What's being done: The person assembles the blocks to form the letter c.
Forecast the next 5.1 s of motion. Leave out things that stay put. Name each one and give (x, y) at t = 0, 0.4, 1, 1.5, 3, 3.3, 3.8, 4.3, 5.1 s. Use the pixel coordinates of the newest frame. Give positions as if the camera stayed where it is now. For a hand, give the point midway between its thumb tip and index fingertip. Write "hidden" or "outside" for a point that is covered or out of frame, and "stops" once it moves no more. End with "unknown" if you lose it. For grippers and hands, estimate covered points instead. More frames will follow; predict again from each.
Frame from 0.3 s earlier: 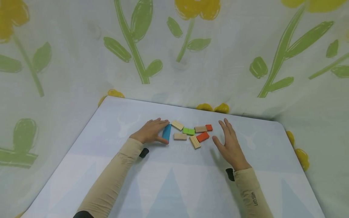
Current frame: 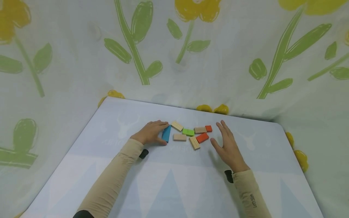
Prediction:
long blue block: (166, 134) (165, 134) (155, 136) stops
pinkish wooden block: (180, 137) (180, 137) (180, 137) (180, 137) (176, 139) (175, 138) (172, 138) (163, 122) (160, 124)
left hand: (167, 135) (165, 135) (155, 138) (153, 137) stops
right hand: (213, 132) (212, 131) (200, 133) (183, 138) (175, 140) (173, 139) (170, 137) (162, 122) (158, 124)

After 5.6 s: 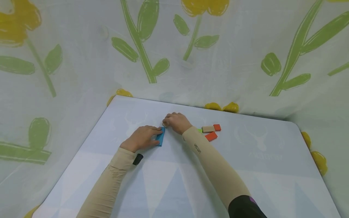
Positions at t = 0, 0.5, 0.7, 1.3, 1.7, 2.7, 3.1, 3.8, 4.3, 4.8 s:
left hand: (159, 138) (159, 137) (159, 138) (159, 137) (159, 138) (159, 138) (161, 130) stops
right hand: (165, 123) (164, 124) (164, 124) (164, 124) (167, 121) (181, 124) stops

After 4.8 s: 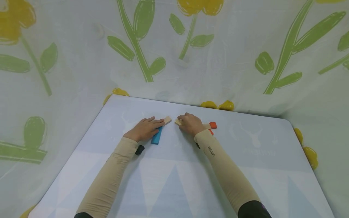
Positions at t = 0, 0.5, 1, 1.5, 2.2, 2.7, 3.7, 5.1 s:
right hand: (178, 123) (179, 123) (177, 118) (175, 118) (175, 118) (175, 118) (181, 114) (190, 130)

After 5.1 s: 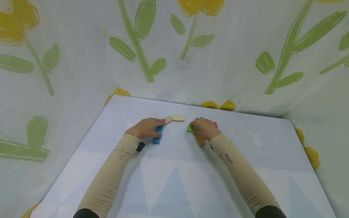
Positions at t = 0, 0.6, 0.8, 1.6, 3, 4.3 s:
green block: (191, 129) (191, 129) (190, 128) (182, 130) (164, 150) (160, 150)
right hand: (190, 130) (190, 130) (189, 129) (180, 132) (164, 151) (159, 153)

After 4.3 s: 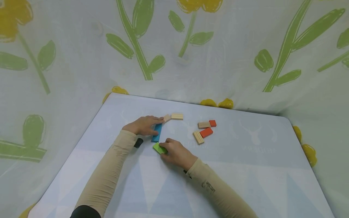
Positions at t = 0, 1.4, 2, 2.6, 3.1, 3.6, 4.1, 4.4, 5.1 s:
striped wooden block: (198, 137) (198, 137) (198, 137) (198, 137) (196, 137) (191, 144) (191, 144) (191, 144) (189, 136)
right hand: (158, 152) (166, 144) (188, 138) (197, 138) (195, 139) (191, 145) (191, 147) (190, 146) (188, 138)

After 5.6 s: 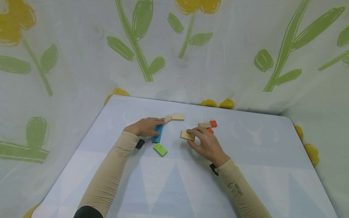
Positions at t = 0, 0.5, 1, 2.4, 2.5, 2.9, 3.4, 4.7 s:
striped wooden block: (188, 136) (182, 138) (176, 146) (173, 154) stops
right hand: (186, 138) (180, 140) (174, 148) (172, 156) (172, 156) (172, 156) (173, 154) (204, 135)

